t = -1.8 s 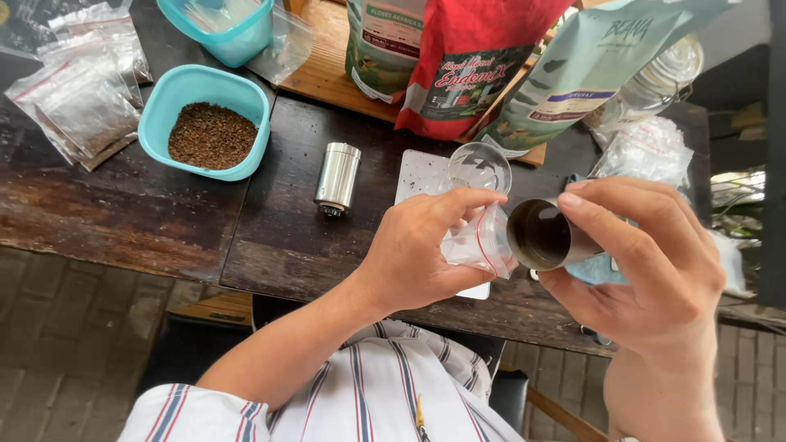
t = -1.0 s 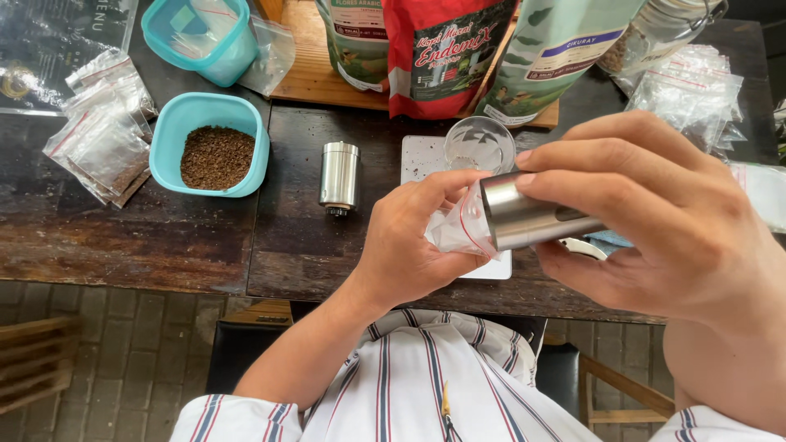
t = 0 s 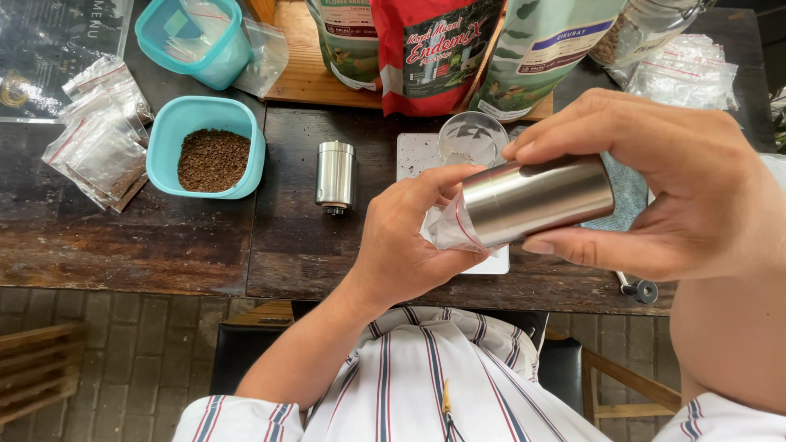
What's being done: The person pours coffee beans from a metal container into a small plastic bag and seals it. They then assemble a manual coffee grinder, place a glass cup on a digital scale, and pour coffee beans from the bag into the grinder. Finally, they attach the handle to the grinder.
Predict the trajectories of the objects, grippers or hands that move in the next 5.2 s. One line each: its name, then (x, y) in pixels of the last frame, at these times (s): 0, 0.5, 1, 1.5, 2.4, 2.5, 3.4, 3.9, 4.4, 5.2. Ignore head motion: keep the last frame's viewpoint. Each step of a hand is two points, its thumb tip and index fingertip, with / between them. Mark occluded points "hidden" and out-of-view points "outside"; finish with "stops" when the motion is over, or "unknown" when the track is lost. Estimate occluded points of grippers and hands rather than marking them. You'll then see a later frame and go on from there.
steel grinder catch cup: (538, 196) (538, 191) (538, 195) (543, 189) (541, 173) (544, 169) (557, 172) (553, 184) (568, 184) (568, 185)
small clear zip bag: (452, 226) (452, 226) (452, 227) (456, 225) (463, 222) (464, 221) (467, 219) (465, 218) (471, 221) (472, 223)
left hand: (488, 246)/(475, 174) (492, 243)/(475, 171) (490, 246)/(480, 173) (506, 243)/(481, 169) (513, 239)/(484, 167) (512, 237)/(484, 166) (502, 235)/(484, 165) (506, 239)/(492, 167) stops
right hand: (538, 245)/(532, 157) (546, 241)/(527, 138) (550, 242)/(521, 150) (546, 231)/(540, 135) (562, 159)/(536, 116) (568, 155)/(541, 110) (581, 204)/(567, 114) (576, 232)/(567, 121) (595, 235)/(595, 125) (592, 240)/(590, 119)

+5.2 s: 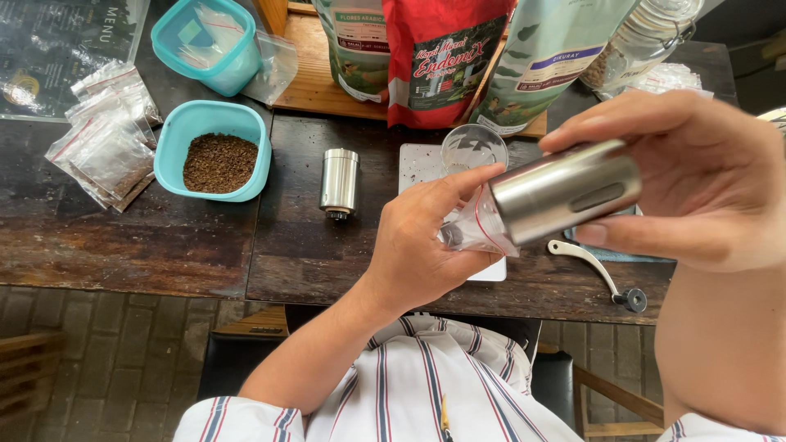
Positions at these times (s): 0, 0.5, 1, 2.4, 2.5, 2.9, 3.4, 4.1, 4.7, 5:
steel grinder catch cup: (565, 190) (573, 196) (552, 199) (553, 187) (574, 186) (556, 197) (556, 214) (557, 206) (551, 198) (553, 189)
right hand: (587, 241)/(584, 130) (600, 245)/(601, 135) (582, 241)/(570, 145) (589, 209)/(569, 132) (615, 209)/(594, 123) (587, 231)/(567, 154) (565, 237)/(563, 186) (593, 185)/(533, 185) (569, 198)/(525, 187) (584, 181)/(538, 182)

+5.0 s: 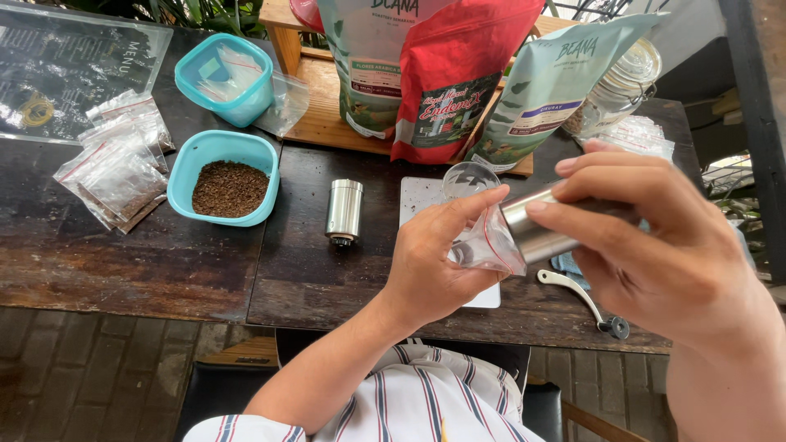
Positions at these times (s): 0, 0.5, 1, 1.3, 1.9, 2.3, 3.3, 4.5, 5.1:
steel grinder catch cup: (555, 221) (567, 213) (566, 215) (566, 217) (553, 232) (554, 239) (553, 228) (551, 224) (568, 219)
small clear zip bag: (484, 246) (489, 242) (488, 241) (489, 239) (485, 247) (477, 243) (468, 245) (462, 251) (459, 250)
left hand: (520, 263)/(501, 194) (518, 253)/(505, 193) (512, 260)/(507, 191) (513, 258)/(506, 190) (520, 266)/(505, 200) (507, 261)/(492, 199) (492, 259)/(477, 206) (490, 263)/(471, 213) (486, 262)/(466, 212)
right hand: (581, 214)/(543, 214) (591, 209)/(558, 203) (586, 207)/(548, 208) (588, 213)/(551, 211) (536, 252)/(562, 197) (516, 245)/(565, 216) (529, 241)/(570, 209) (529, 232)/(609, 194) (548, 228)/(579, 214)

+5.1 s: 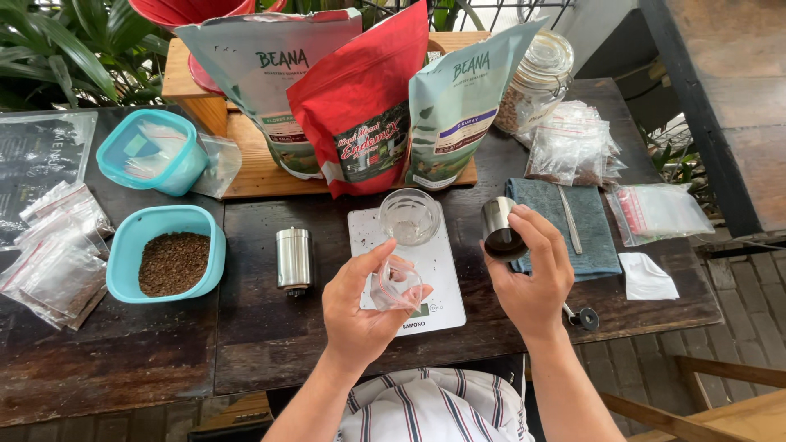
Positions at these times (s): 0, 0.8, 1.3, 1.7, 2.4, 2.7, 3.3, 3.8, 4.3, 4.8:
small clear zip bag: (395, 285) (392, 288) (399, 286) (407, 298) (418, 301) (419, 299) (420, 302) (425, 299) (429, 300) (433, 302)
left hand: (426, 289)/(392, 246) (422, 282)/(386, 243) (421, 301)/(381, 247) (406, 309)/(397, 274) (406, 299)/(401, 298) (403, 298)/(398, 294) (417, 304)/(412, 303) (419, 299)/(416, 300) (422, 300)/(420, 301) (415, 302)/(412, 303)
right hand: (490, 237)/(511, 221) (458, 272)/(484, 247) (419, 289)/(420, 273) (437, 279)/(432, 274) (446, 292)/(443, 291) (440, 304)/(438, 285) (431, 304)/(422, 301) (437, 300)/(428, 299) (443, 300)/(433, 299) (446, 303)/(435, 300)

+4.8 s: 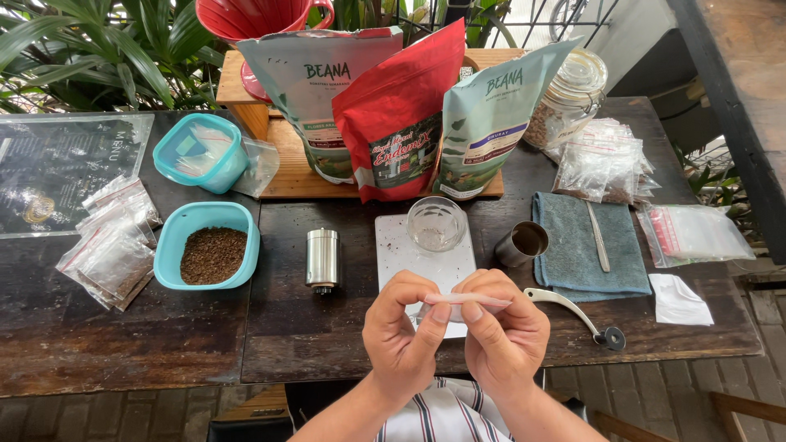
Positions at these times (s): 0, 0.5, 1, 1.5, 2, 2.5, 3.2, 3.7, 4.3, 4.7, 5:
small clear zip bag: (459, 304) (458, 305) (458, 305) (455, 300) (448, 301) (448, 301) (462, 313) (591, 337) (717, 177) (631, 168) (624, 168)
left hand: (441, 304)/(439, 304) (437, 308)/(432, 306) (429, 306)/(427, 309) (438, 301)/(438, 300) (429, 298)/(425, 299) (426, 295)/(423, 298) (434, 307)/(429, 308) (561, 332)/(555, 326) (697, 131)/(690, 139) (606, 139)/(588, 138) (588, 144)/(579, 127)
right hand: (472, 306)/(461, 303) (461, 306)/(456, 302) (460, 307)/(456, 306) (456, 305)/(444, 297) (459, 301)/(464, 306) (476, 298)/(480, 300) (492, 309)/(494, 311) (619, 341)/(617, 337) (745, 160)/(745, 171) (648, 154)/(656, 162) (634, 152)/(644, 160)

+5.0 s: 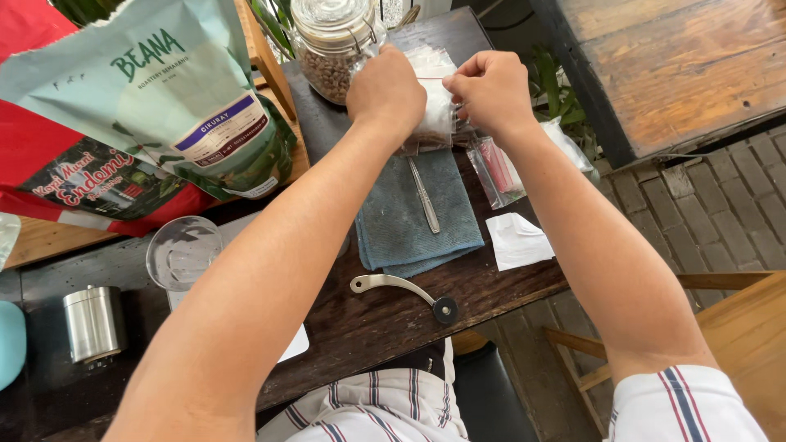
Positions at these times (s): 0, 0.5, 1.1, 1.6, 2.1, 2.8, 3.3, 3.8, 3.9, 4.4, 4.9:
steel grinder catch cup: (328, 234) (328, 234) (328, 234) (328, 234) (328, 234) (324, 247) (317, 273) (207, 373) (196, 370) (154, 374) (114, 415)
small clear zip bag: (430, 106) (416, 113) (401, 121) stops
steel coffee grinder body: (95, 324) (95, 324) (95, 324) (95, 324) (95, 324) (88, 328) (75, 336) (53, 352) (47, 354) outside outside
left hand: (397, 85)/(388, 65) (462, 52)/(435, 45) (410, 424)/(358, 248) outside/(121, 379) (81, 328)/(0, 306) (80, 314)/(75, 299) (43, 328)/(66, 302) (2, 353)/(38, 311) outside/(28, 314) outside outside
right hand: (446, 82)/(456, 89) (469, 37)/(481, 28) (343, 242)/(338, 190) outside/(174, 353) (288, 258)/(315, 206) (299, 255)/(316, 227) (286, 285)/(311, 256) (177, 410)/(184, 344) (173, 400)/(168, 344) (126, 420)/(123, 344) outside/(73, 384)

